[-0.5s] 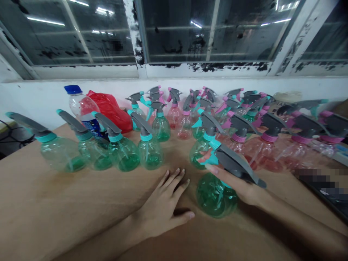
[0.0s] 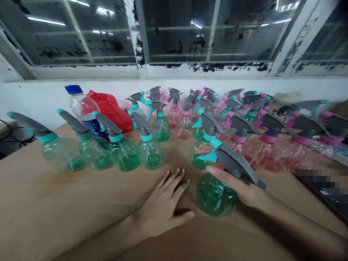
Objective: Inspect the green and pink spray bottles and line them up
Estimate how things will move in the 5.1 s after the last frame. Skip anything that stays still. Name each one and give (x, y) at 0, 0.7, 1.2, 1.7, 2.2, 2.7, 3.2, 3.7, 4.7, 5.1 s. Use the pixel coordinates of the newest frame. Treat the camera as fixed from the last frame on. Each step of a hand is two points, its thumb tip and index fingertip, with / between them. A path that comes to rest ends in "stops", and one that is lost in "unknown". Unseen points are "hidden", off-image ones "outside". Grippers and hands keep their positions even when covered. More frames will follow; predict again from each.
green spray bottle: (219, 186) (219, 186) (222, 188) (214, 186) (185, 173) (178, 158) (175, 147) stops
green spray bottle: (204, 146) (204, 146) (204, 146) (204, 146) (204, 146) (204, 146) (204, 146) (202, 149) (245, 205) (252, 200)
left hand: (194, 216)/(190, 181) (194, 217)/(190, 181) (194, 216)/(191, 180) (195, 216)/(190, 179) (188, 198)/(174, 163) (175, 186)/(165, 164) (166, 191)/(165, 174) (180, 198)/(183, 184) (241, 232)/(223, 181) (214, 232)/(207, 179)
right hand: (208, 170)/(202, 153) (208, 171)/(201, 154) (211, 169)/(204, 164) (207, 172)/(204, 154) (177, 161)/(184, 146) (169, 164)/(184, 150) (169, 149)/(180, 132) (208, 147)/(218, 138) (236, 190)/(230, 159) (234, 171)/(226, 164)

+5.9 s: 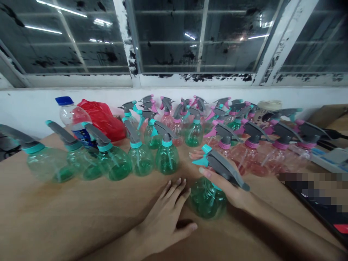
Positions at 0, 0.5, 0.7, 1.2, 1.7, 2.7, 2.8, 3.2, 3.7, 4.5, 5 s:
right hand: (201, 171)/(196, 159) (201, 170)/(199, 166) (201, 171)/(196, 161) (202, 171)/(198, 163) (203, 171)/(196, 161) (203, 169)/(198, 160) (202, 170)/(197, 160) (202, 170)/(198, 160) (204, 168)/(206, 173) (202, 170)/(197, 159) (204, 169)/(204, 173)

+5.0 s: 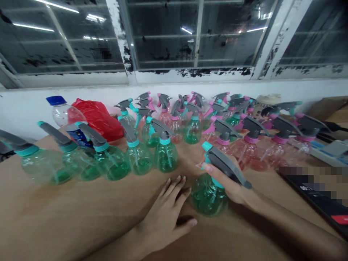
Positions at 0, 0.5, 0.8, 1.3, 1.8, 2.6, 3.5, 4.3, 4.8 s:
green spray bottle: (212, 186) (212, 187) (213, 189) (196, 163) (190, 149) (192, 147) stops
pink spray bottle: (221, 145) (221, 145) (221, 145) (221, 145) (221, 145) (227, 158) (257, 201) (231, 179) (227, 178)
left hand: (195, 223)/(192, 192) (195, 222)/(192, 190) (195, 221)/(191, 190) (185, 225)/(183, 197) (183, 228)/(182, 199) (208, 192)/(208, 176) (216, 235)/(210, 184) (206, 220)/(202, 188) (202, 215)/(201, 188)
right hand: (203, 167)/(203, 171) (201, 176)/(197, 154) (207, 194)/(208, 157) (196, 164)/(201, 150) (190, 154)/(198, 136) (221, 160)/(232, 149) (237, 173)/(234, 171) (219, 160)/(215, 150) (215, 160)/(211, 150)

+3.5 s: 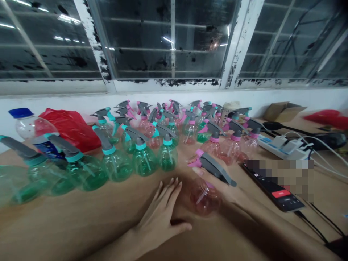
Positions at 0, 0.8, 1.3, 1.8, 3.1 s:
pink spray bottle: (207, 189) (190, 175) (188, 175) (189, 176) (186, 177)
left hand: (189, 227)/(183, 184) (181, 217)/(178, 188) (178, 213)/(177, 188) stops
right hand: (196, 170)/(195, 169) (184, 161)/(181, 153) (181, 162)/(178, 153) (184, 161)/(183, 164) (180, 166)/(180, 165)

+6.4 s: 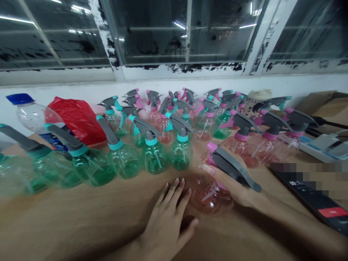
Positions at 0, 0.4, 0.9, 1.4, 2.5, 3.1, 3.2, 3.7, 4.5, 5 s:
pink spray bottle: (215, 188) (214, 188) (213, 188) (212, 161) (208, 143) stops
pink spray bottle: (239, 145) (239, 145) (239, 145) (239, 145) (236, 145) (250, 172) (248, 189) (209, 237) (207, 219) (198, 200)
left hand: (194, 221)/(191, 191) (194, 220)/(191, 191) (195, 219)/(191, 191) (194, 217)/(190, 191) (192, 215)/(190, 188) (198, 219)/(201, 191) (201, 223)/(202, 189) (200, 255)/(199, 205) (188, 253)/(184, 194) (186, 240)/(184, 196)
right hand: (203, 167)/(205, 166) (202, 171)/(207, 168) (213, 199)/(223, 165) (210, 165)/(217, 150) (232, 147)/(243, 136) (236, 180)/(251, 163) (234, 199)/(249, 177) outside/(214, 211) (197, 181)/(192, 174) (189, 172)/(184, 163)

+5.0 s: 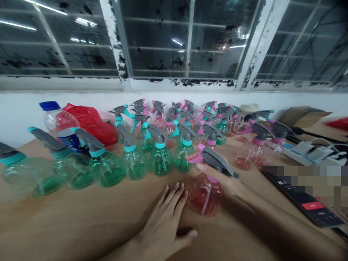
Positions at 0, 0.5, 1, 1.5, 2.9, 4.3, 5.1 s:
pink spray bottle: (207, 188) (204, 183) (204, 180) (203, 180) (204, 180) (205, 182) hidden
left hand: (193, 234)/(190, 194) (193, 228)/(190, 194) (187, 219)/(184, 191) stops

